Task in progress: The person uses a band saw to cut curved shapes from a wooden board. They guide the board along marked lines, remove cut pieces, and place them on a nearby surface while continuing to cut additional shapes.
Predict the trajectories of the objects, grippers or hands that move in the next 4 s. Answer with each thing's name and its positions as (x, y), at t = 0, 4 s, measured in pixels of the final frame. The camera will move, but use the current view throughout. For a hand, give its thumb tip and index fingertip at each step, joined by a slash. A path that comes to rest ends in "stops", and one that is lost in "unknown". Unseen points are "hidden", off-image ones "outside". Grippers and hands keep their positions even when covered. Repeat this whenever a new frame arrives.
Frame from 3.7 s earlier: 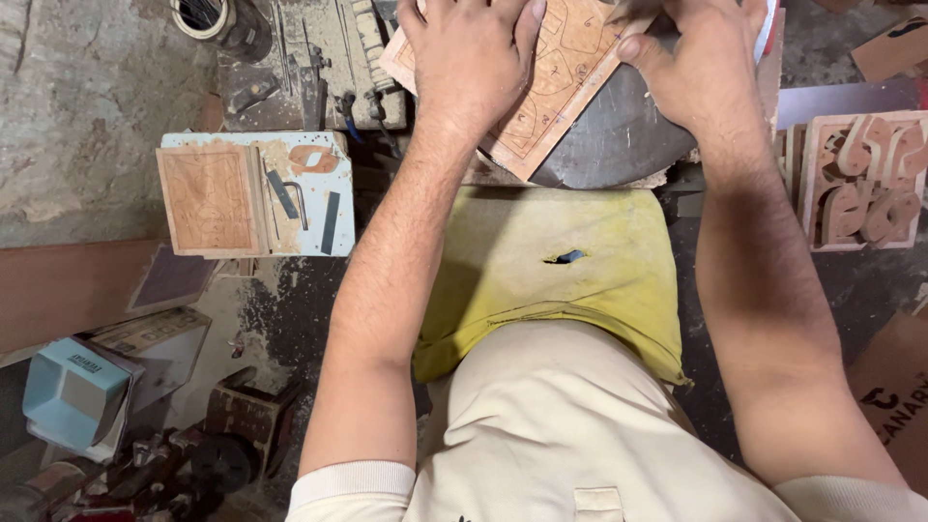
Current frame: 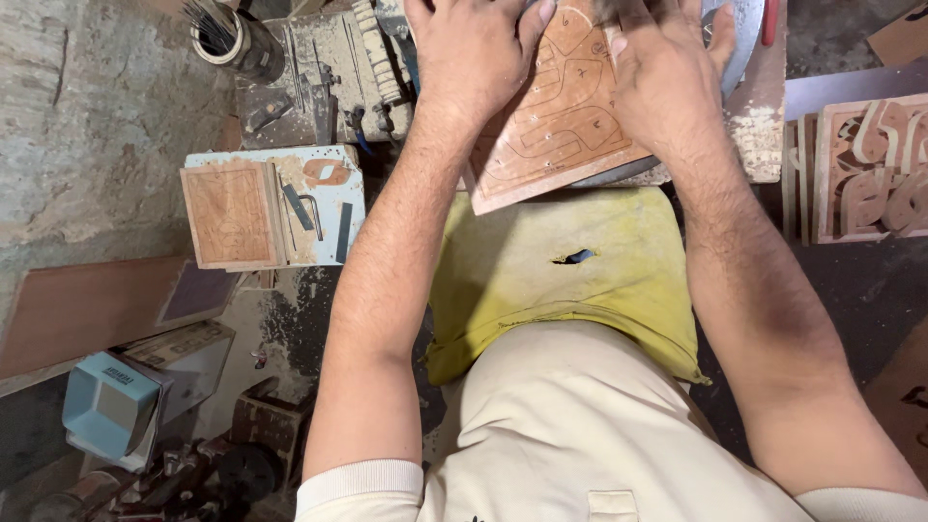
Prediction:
wooden board marked with curved numbered patterns: (566, 87) (605, 77)
left hand: (544, 6)/outside (563, 18)/outside
right hand: (628, 53)/outside outside

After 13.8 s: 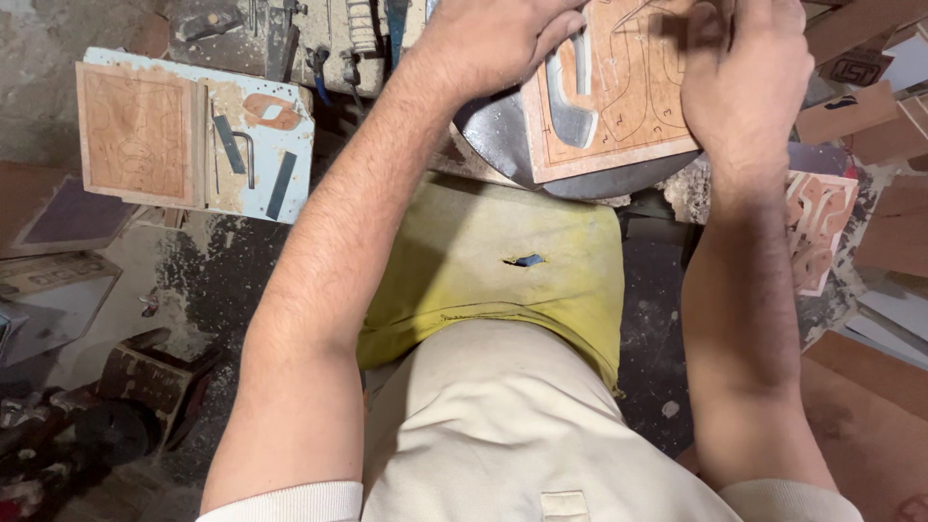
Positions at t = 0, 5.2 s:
wooden board marked with curved numbered patterns: (626, 67) (614, 48)
left hand: (577, 20)/(573, 6) outside
right hand: (708, 19)/outside (698, 62)/(694, 49)

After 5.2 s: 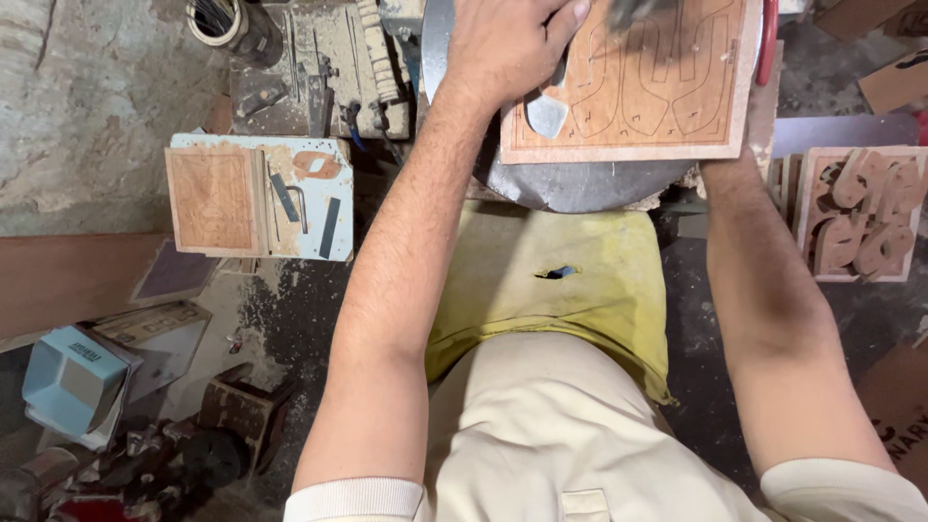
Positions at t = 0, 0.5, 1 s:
wooden board marked with curved numbered patterns: (626, 55) (625, 45) (633, 21)
left hand: (581, 8)/(573, 2) (579, 0)/outside outside
right hand: (727, 48)/(723, 35) (766, 1)/outside (622, 157)/(699, 49)

